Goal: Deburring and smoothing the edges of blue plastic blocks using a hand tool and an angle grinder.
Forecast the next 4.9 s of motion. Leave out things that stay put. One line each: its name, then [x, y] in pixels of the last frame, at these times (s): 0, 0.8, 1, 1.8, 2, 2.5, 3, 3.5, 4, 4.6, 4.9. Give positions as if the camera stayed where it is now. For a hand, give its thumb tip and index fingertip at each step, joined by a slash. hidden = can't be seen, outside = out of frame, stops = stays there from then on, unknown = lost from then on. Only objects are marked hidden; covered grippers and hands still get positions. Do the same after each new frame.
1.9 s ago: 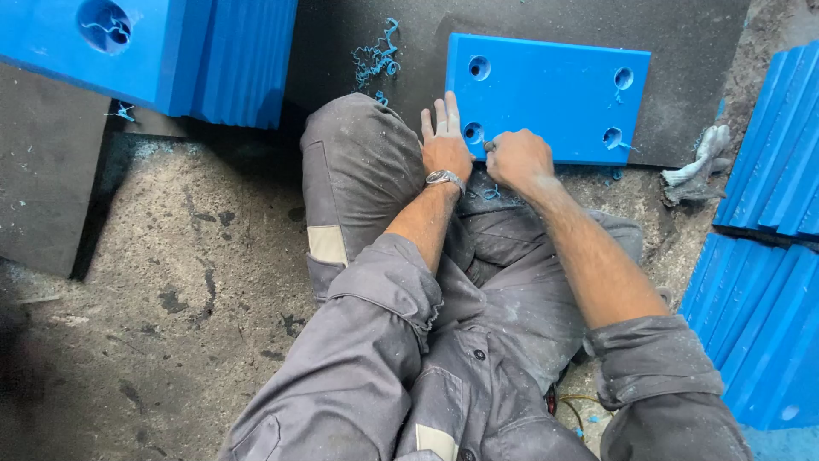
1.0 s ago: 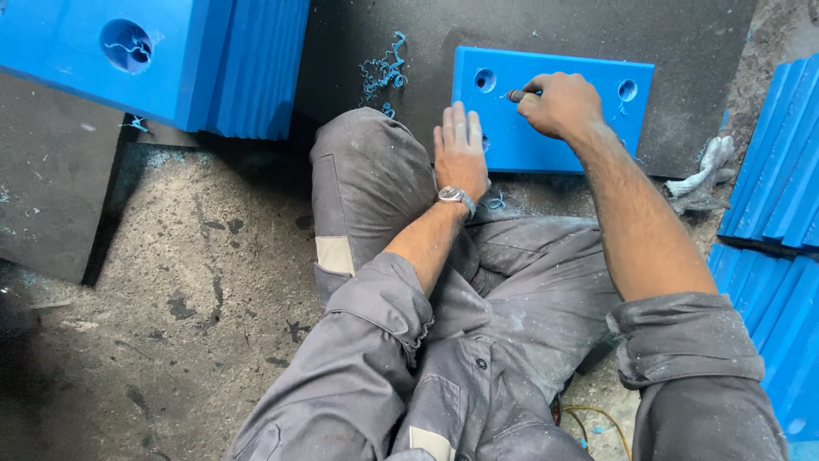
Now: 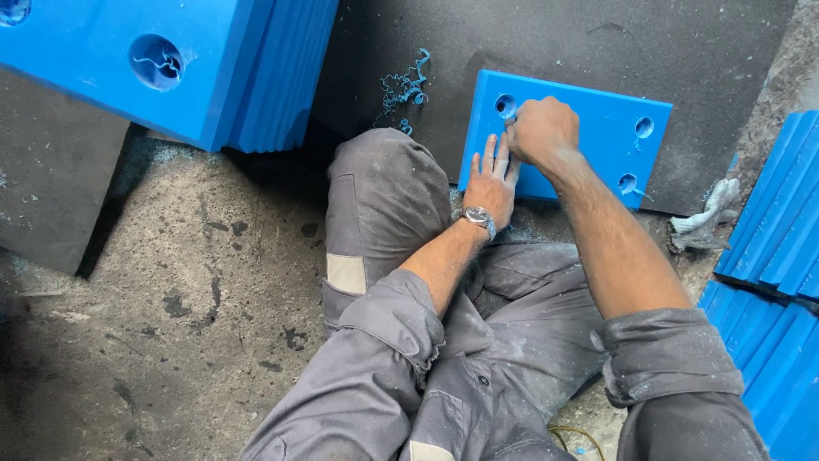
blue plastic block with four holes: [566, 141] [565, 150] [568, 154] [500, 156] [497, 156] [502, 154] stops
small hand deburring tool: [512, 120] [635, 101] [637, 177] [599, 162] [599, 152] [606, 168] [577, 154] [592, 166] [579, 150] [613, 179] [589, 210]
left hand: [505, 187]/[515, 155] [510, 191]/[522, 159] [526, 189]/[520, 148] [507, 201]/[542, 168] [504, 208]/[541, 169] [505, 209]/[544, 169] [507, 201]/[543, 168] stops
right hand: [509, 126]/[524, 129] [630, 107]/[639, 127] [634, 179]/[632, 197] [592, 167]/[603, 162] [594, 158]/[606, 153] [591, 175]/[600, 184] [579, 151]/[597, 150] [584, 175]/[597, 169] [578, 145]/[593, 139] [613, 181]/[614, 179] [584, 212]/[591, 205]

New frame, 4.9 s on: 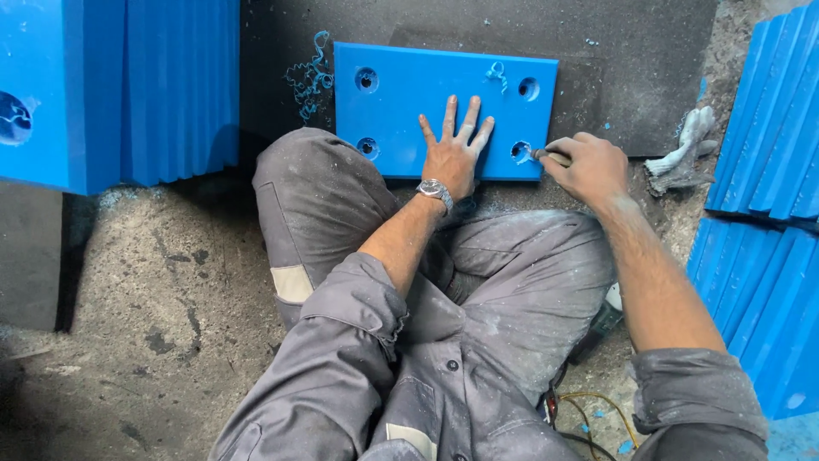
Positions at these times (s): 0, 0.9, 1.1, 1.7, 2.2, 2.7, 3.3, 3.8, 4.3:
blue plastic block with four holes: [443, 113] [441, 110] [440, 107] [443, 106] [441, 107] [441, 111] [555, 156] [357, 194] outside
small hand deburring tool: [544, 155] [534, 168] [521, 148] [549, 145] [572, 174] [578, 186] stops
left hand: [462, 164]/[491, 118] [461, 159]/[491, 116] [463, 159]/[492, 114] [460, 156]/[493, 114] [480, 159]/[479, 119] [378, 96]/[319, 88] [438, 105]/[410, 131] [231, 236]/[201, 202] [13, 315]/[23, 288]
right hand: [541, 159]/[550, 148] [528, 169]/[542, 172] [515, 157]/[535, 158] [543, 148]/[566, 145] [567, 189]/[570, 171] [513, 142]/[543, 141] [657, 187]/[670, 184] [569, 159]/[559, 102] [168, 32]/outside

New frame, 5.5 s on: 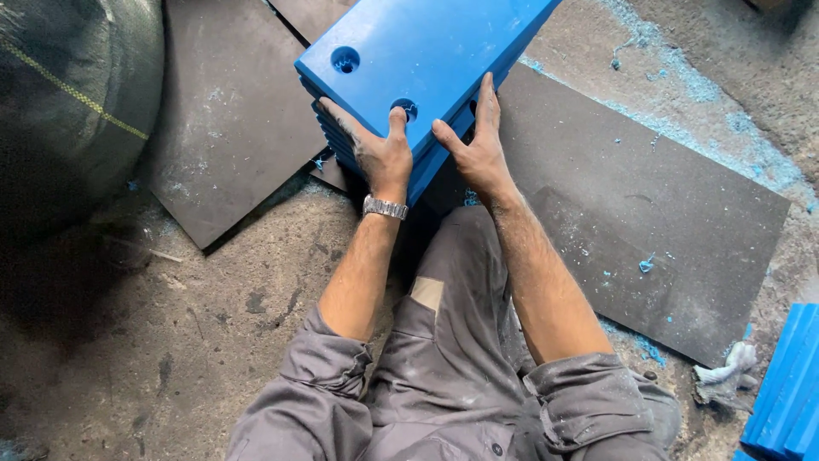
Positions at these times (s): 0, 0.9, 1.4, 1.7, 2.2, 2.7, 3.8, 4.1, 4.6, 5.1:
blue plastic block with four holes: [429, 38] [453, 54] stops
blue plastic block with four holes: outside outside outside outside outside outside [701, 337] [707, 345] [735, 372] [733, 371]
left hand: [400, 110]/[318, 100] [483, 205]/[446, 169] outside outside outside outside [626, 289]/[605, 241] [624, 304]/[648, 269] [605, 305]/[663, 277] [599, 306]/[658, 278]
right hand: [434, 128]/[492, 75] [514, 249]/[536, 215] outside outside outside outside [704, 382]/[714, 350] [683, 377]/[743, 368] outside outside

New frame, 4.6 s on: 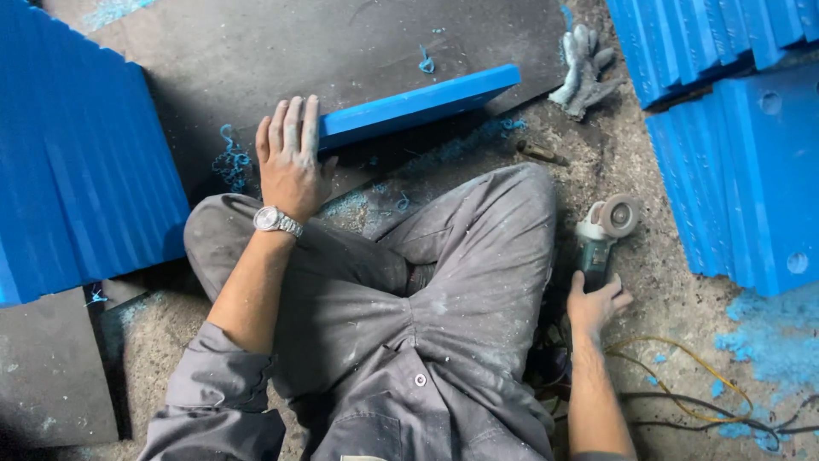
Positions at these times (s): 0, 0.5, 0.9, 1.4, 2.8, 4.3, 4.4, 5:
blue plastic block with four holes: [403, 113] [399, 115] [400, 117] [391, 119] [393, 117] [390, 120] [389, 121] [354, 130]
angle grinder: [598, 250] [588, 244] [609, 200] [545, 162] [525, 156] [555, 149] [571, 153] [422, 170]
left hand: [332, 160]/[310, 97] [331, 166]/[307, 103] [338, 166]/[310, 108] [338, 170]/[310, 112] [344, 177]/[315, 117] [341, 172]/[317, 116] [343, 171]/[317, 115] [296, 158]/[258, 108]
right hand: [578, 276]/[620, 275] [567, 265]/[603, 264] [592, 241]/[578, 221] [521, 191]/[536, 173] [499, 189]/[520, 166] [532, 175]/[551, 158] [546, 176]/[564, 157] [417, 202]/[435, 170]

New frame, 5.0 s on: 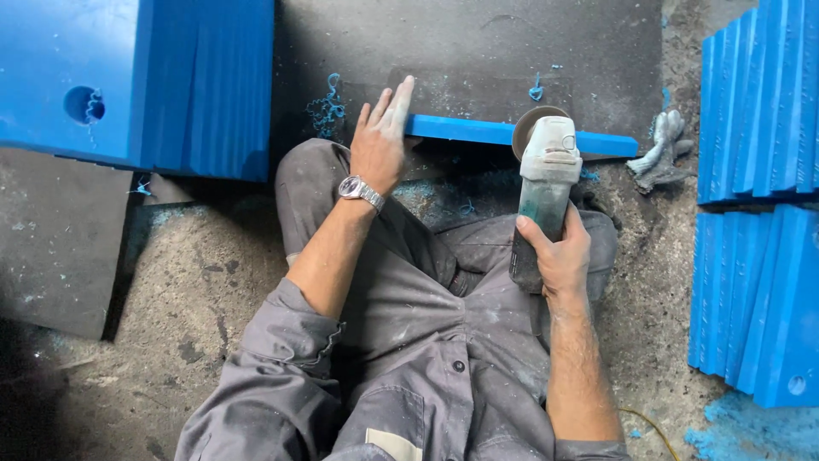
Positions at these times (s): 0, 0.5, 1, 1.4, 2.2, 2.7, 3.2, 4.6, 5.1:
blue plastic block with four holes: [512, 136] [509, 120] [521, 126] [517, 123] [519, 128] [520, 135] [519, 136] [494, 158] [593, 79]
angle grinder: [545, 195] [526, 178] [486, 171] [448, 168] [483, 180] [452, 188] [575, 214] [657, 310] [660, 313]
left hand: [409, 135]/[405, 76] [412, 132]/[396, 82] [396, 151]/[393, 83] [399, 156]/[389, 82] [399, 160]/[388, 87] [395, 147]/[392, 95] [392, 167]/[387, 95] [568, 178]/[592, 158] [574, 84]/[579, 38]
right hand: [520, 221]/[541, 197] [499, 207]/[525, 181] [461, 204]/[488, 173] [432, 202]/[458, 164] [460, 210]/[481, 181] [440, 212]/[451, 190] [561, 225]/[566, 216] [649, 331]/[636, 300] [633, 335]/[640, 307]

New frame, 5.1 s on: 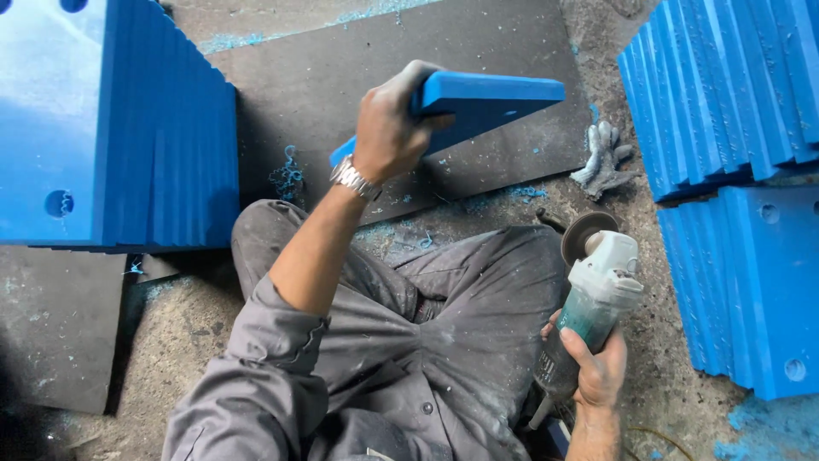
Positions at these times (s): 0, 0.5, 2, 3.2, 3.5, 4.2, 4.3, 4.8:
blue plastic block with four holes: [461, 113] [413, 170] [405, 175] [399, 172] [402, 172] [410, 178] [411, 179] [417, 181]
angle grinder: [589, 307] [519, 295] [488, 281] [416, 282] [427, 281] [558, 306] [535, 316] [407, 316]
left hand: [448, 119]/[436, 83] [367, 197]/[360, 160] [361, 201]/[350, 168] [372, 203]/[345, 168] [366, 202]/[348, 168] [373, 207]/[359, 173] [373, 209]/[360, 175] [395, 222]/[373, 186]
right hand: [566, 333]/[574, 305] [488, 326]/[509, 290] [450, 315]/[483, 278] [389, 327]/[424, 277] [401, 321]/[437, 275] [531, 328]/[552, 298] [508, 345]/[529, 302] [392, 366]/[419, 304]

